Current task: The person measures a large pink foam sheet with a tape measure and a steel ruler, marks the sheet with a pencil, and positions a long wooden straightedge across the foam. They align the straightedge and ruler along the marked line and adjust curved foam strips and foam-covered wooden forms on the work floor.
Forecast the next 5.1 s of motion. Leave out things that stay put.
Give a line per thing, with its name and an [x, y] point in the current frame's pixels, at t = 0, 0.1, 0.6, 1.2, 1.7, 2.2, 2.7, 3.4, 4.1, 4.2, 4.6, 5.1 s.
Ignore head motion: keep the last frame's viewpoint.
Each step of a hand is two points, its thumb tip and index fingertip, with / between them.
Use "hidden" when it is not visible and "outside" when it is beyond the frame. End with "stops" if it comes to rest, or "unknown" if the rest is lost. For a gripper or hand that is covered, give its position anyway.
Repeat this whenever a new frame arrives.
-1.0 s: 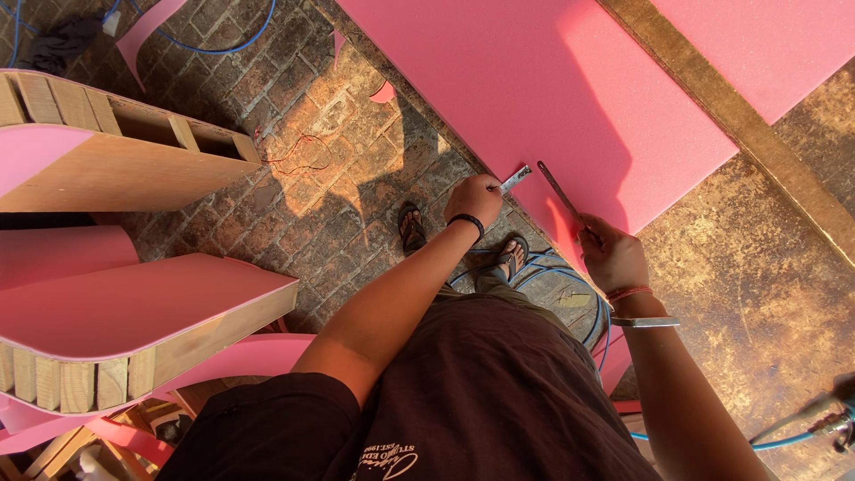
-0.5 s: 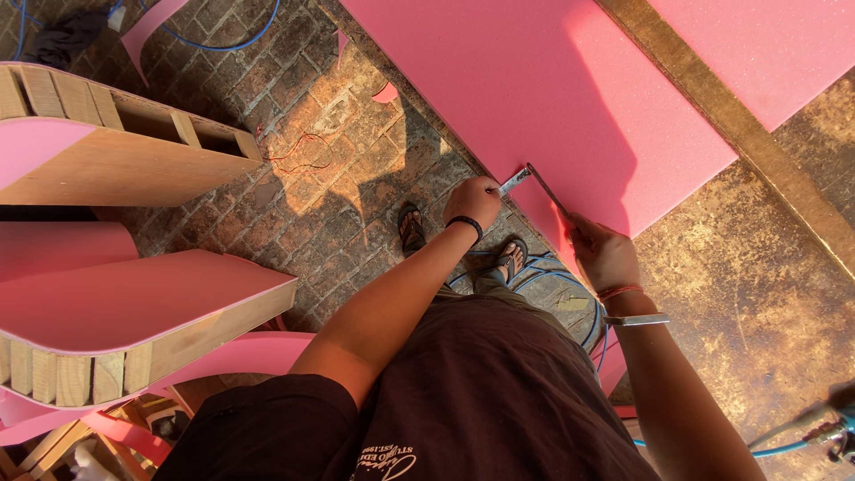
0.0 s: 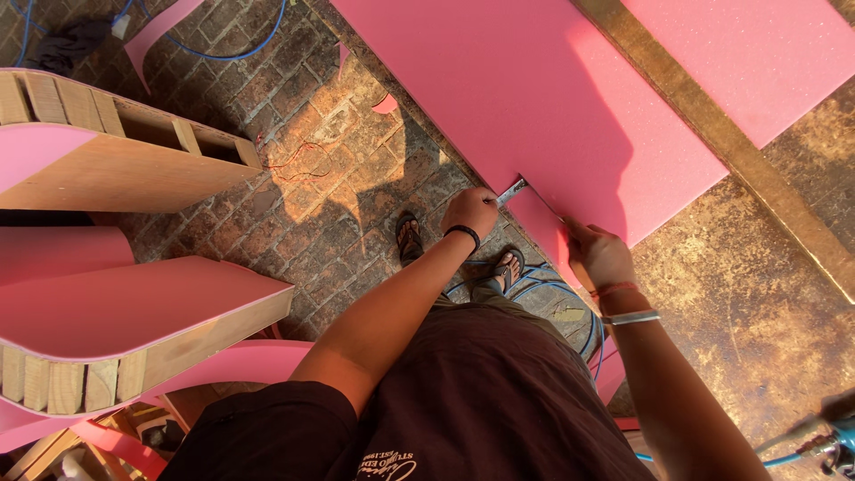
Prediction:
blue tape measure: [489, 202] [490, 200] [487, 199] hidden hidden outside stops
thin steel ruler blade: [552, 211] [552, 208] [553, 209] [614, 99] [636, 36] [565, 146] [481, 133] [486, 162] [485, 148] [479, 139] [448, 107] [519, 187]
long wooden straightedge: [684, 94] [684, 94] [684, 94] [684, 94] outside outside outside outside outside outside outside [399, 47]
left hand: [491, 201]/[494, 205] [492, 201]/[495, 206] [491, 196]/[494, 204] [462, 115]/[462, 115] [498, 43]/[508, 41] [445, 44]/[445, 34] [386, 28]/outside [385, 46]/[344, 6] [361, 27]/[331, 1] outside outside outside
right hand: [570, 236]/[560, 215] [570, 233]/[562, 217] [574, 238]/[563, 218] [597, 139]/[608, 119] [606, 64]/[627, 66] [537, 171]/[561, 146] [466, 160]/[485, 146] [470, 180]/[494, 159] [465, 171]/[494, 146] [459, 165]/[493, 129] [436, 133]/[458, 107] [486, 193]/[508, 190]

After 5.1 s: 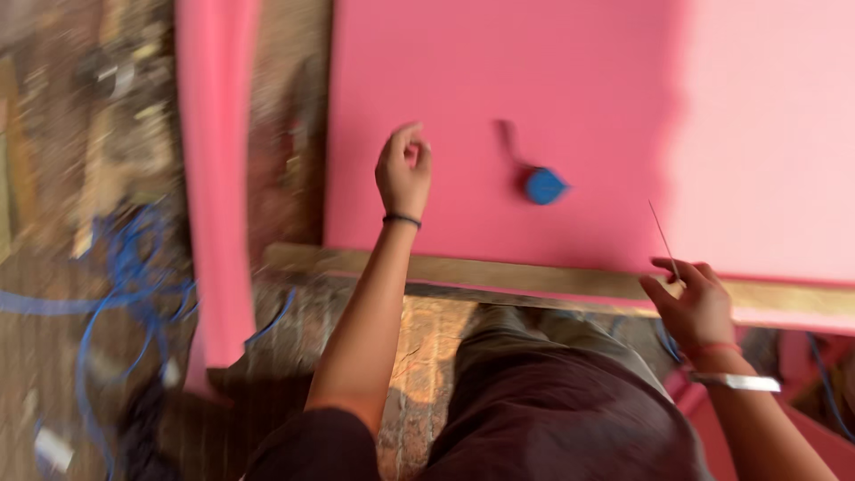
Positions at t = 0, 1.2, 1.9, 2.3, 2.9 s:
thin steel ruler blade: [669, 254] [843, 342] [850, 340] [842, 329] [844, 326]
long wooden straightedge: [574, 283] [608, 290] [607, 290] [598, 284] [588, 281]
left hand: [427, 145]/[419, 126] [630, 276]/[620, 272] [661, 265]/[680, 202] stops
right hand: [647, 282]/[658, 262] [817, 315]/[819, 322] [819, 312]/[823, 320] [813, 302]/[815, 310] [816, 300]/[812, 306]

